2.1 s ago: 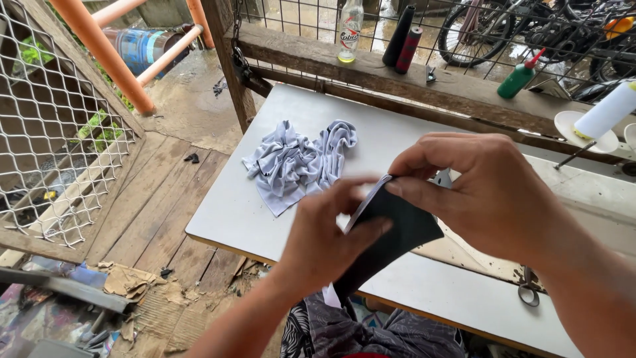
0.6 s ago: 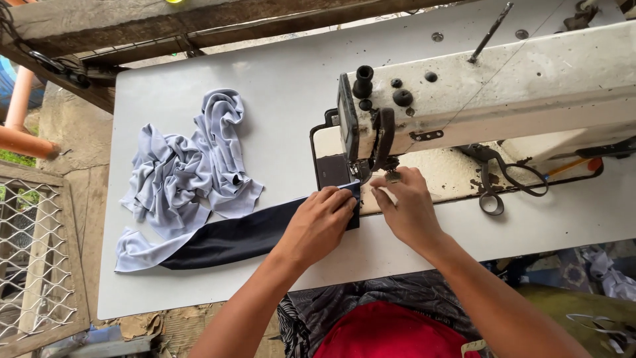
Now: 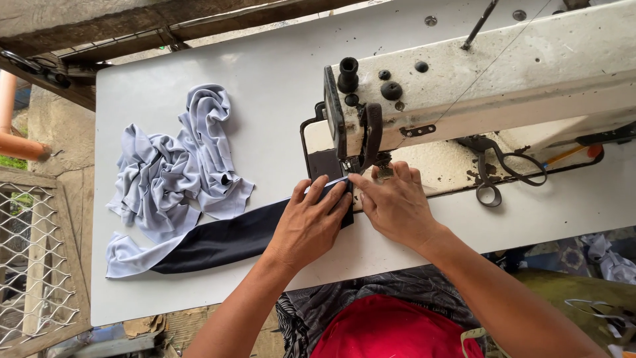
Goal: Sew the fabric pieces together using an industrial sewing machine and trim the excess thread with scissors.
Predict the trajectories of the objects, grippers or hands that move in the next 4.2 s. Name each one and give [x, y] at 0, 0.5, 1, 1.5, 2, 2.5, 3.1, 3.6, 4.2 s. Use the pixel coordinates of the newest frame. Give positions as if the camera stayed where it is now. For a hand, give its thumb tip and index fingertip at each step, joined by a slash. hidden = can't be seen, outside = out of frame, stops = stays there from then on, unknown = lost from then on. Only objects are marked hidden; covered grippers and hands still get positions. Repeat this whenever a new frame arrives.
left hand: [340, 213]/[350, 198] [339, 206]/[348, 188] [343, 202]/[349, 187] [343, 200]/[349, 183] [344, 196]/[349, 181] [340, 201]/[343, 194] [338, 199]/[338, 197] [347, 213]/[352, 208] [352, 230]/[355, 208]
right hand: [363, 194]/[353, 179] [366, 191]/[349, 177] [365, 190]/[351, 175] [361, 189]/[353, 174] [363, 207]/[361, 203] [357, 199]/[357, 195] [352, 196]/[354, 194] [357, 206]/[360, 204] [357, 221]/[358, 212]

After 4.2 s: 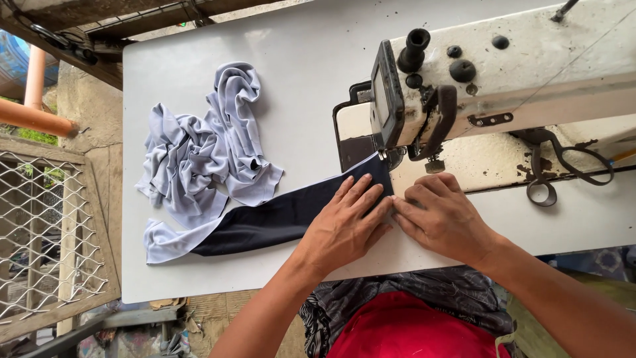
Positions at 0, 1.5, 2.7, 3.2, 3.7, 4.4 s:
navy and pale blue layered fabric strip: [268, 221] [264, 195] [259, 199] [254, 203] [337, 222] [361, 254]
left hand: [387, 224]/[392, 200] [382, 192]/[377, 161] [377, 191]/[373, 162] [376, 191]/[371, 161] [330, 159]/[336, 125] outside
right hand: [392, 213]/[394, 204] [387, 186]/[382, 164] unknown

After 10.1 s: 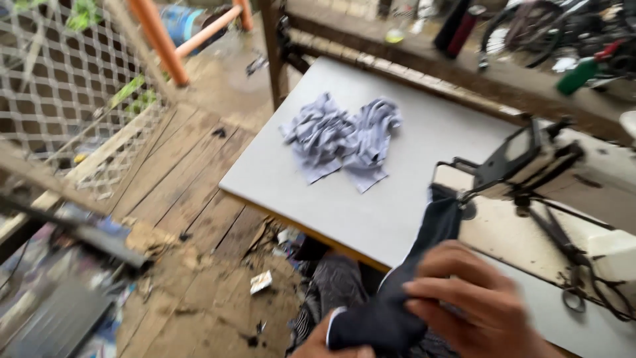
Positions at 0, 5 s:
navy and pale blue layered fabric strip: [402, 283] [416, 273]
left hand: [369, 353]/[372, 318] [443, 258]/[454, 247]
right hand: [410, 303]/[407, 289] outside

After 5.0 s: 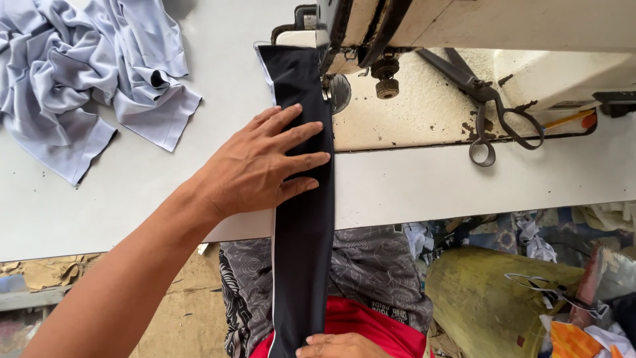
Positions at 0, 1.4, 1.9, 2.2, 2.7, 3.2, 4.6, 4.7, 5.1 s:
navy and pale blue layered fabric strip: [303, 204] [303, 161] [302, 136] [302, 126] [300, 101] [298, 84] [294, 64] stops
left hand: [317, 184]/[329, 158] [322, 223]/[323, 191] [317, 213]/[320, 181] [318, 208]/[321, 177] [318, 184]/[322, 149] [313, 144]/[321, 112] [305, 138]/[303, 146] [309, 151]/[315, 152] [319, 163]/[322, 139]
right hand: outside/[301, 353] [303, 327]/[308, 326] [297, 287]/[304, 290] [303, 277]/[305, 278] [313, 231]/[312, 229] [312, 184]/[313, 179] [323, 143]/[325, 141] [327, 148]/[328, 145] [325, 155]/[328, 141]

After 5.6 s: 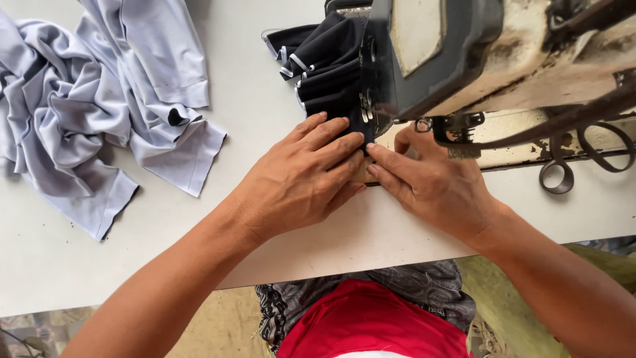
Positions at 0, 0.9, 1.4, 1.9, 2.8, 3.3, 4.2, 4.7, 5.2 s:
navy and pale blue layered fabric strip: [333, 75] [331, 64] [323, 52] [292, 249] [199, 169] [193, 169] [197, 160] stops
left hand: [366, 180]/[363, 149] [327, 108]/[336, 84] [323, 103]/[334, 70] [340, 170]/[316, 171] [355, 186]/[362, 165] [362, 174]/[356, 162] [370, 167]/[365, 156] [368, 158]/[365, 149] [360, 153]/[364, 142]

